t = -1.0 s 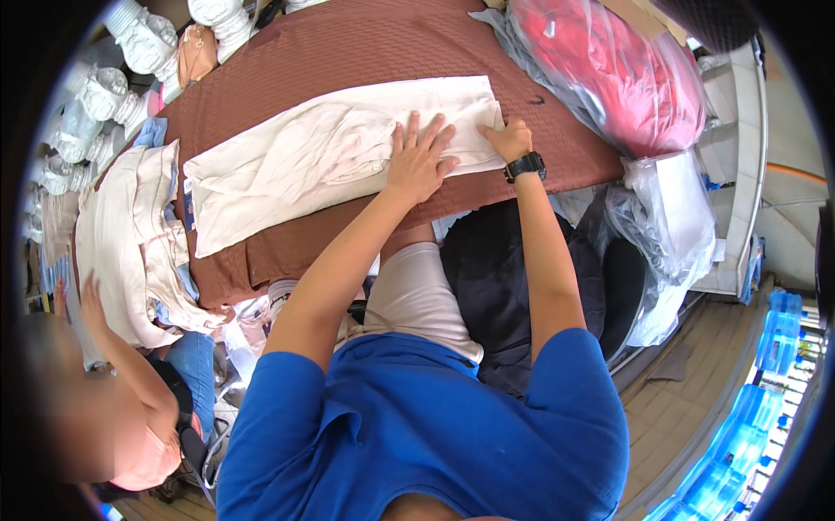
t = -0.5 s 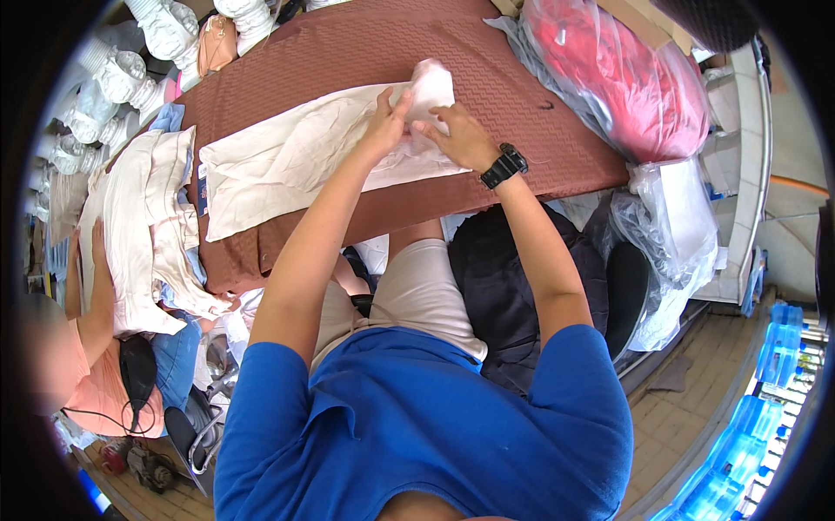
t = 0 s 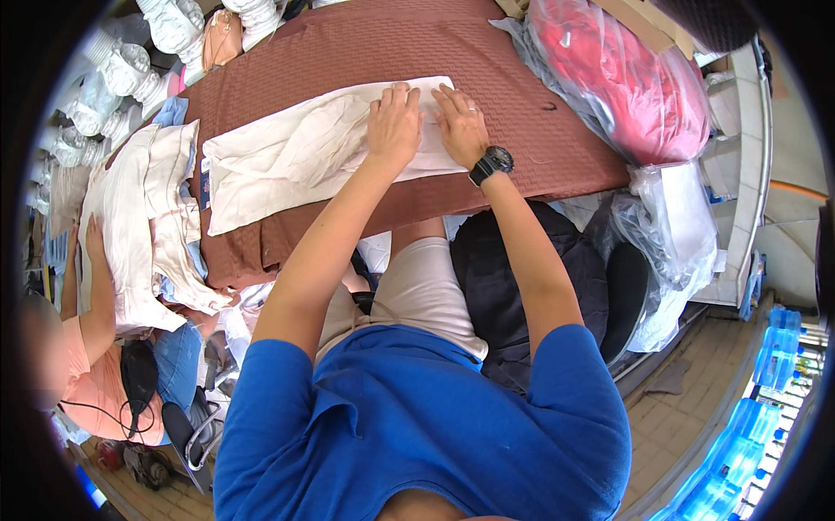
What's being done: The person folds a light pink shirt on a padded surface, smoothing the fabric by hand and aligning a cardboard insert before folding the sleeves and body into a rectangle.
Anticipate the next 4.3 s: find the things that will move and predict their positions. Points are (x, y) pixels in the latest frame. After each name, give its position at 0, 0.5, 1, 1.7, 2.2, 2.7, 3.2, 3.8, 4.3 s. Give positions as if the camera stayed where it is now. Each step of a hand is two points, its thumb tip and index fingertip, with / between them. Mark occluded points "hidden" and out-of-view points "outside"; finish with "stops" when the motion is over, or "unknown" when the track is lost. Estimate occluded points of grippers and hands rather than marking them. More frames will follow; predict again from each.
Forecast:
light pink shirt: (333, 146) (331, 147) (303, 154) (269, 165) (268, 163) (266, 166) (271, 165) (266, 170) (272, 169)
left hand: (427, 118)/(419, 88) (437, 121)/(426, 100) (431, 124)/(391, 81) (241, 172)/(245, 142) (240, 179)/(232, 149) (232, 192)/(211, 176) (230, 213)/(217, 207) (220, 225)/(216, 209) (218, 217)/(216, 228)
right hand: (438, 114)/(437, 92) (447, 120)/(463, 115) (399, 83)/(396, 90) (292, 133)/(291, 116) (291, 152)/(290, 125) (283, 153)/(280, 126) (236, 134)/(235, 123) (228, 123)/(232, 116) (229, 139)/(231, 125)

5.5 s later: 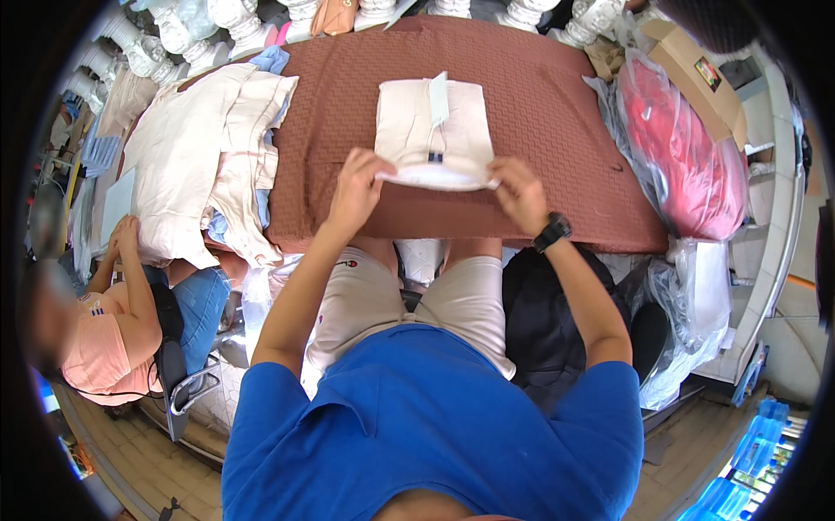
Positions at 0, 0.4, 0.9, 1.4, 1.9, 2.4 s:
light pink shirt: (433, 135) (429, 145) stops
left hand: (378, 176)/(390, 170) (375, 143)/(380, 134) (426, 78)/(416, 76) (417, 82)/(408, 81) (423, 82)/(412, 71) (440, 147)/(451, 125)
right hand: (501, 183)/(494, 177) (483, 150)/(479, 137) (451, 85)/(447, 79) (443, 85)/(445, 87) (454, 82)/(455, 79) (462, 158)/(470, 126)

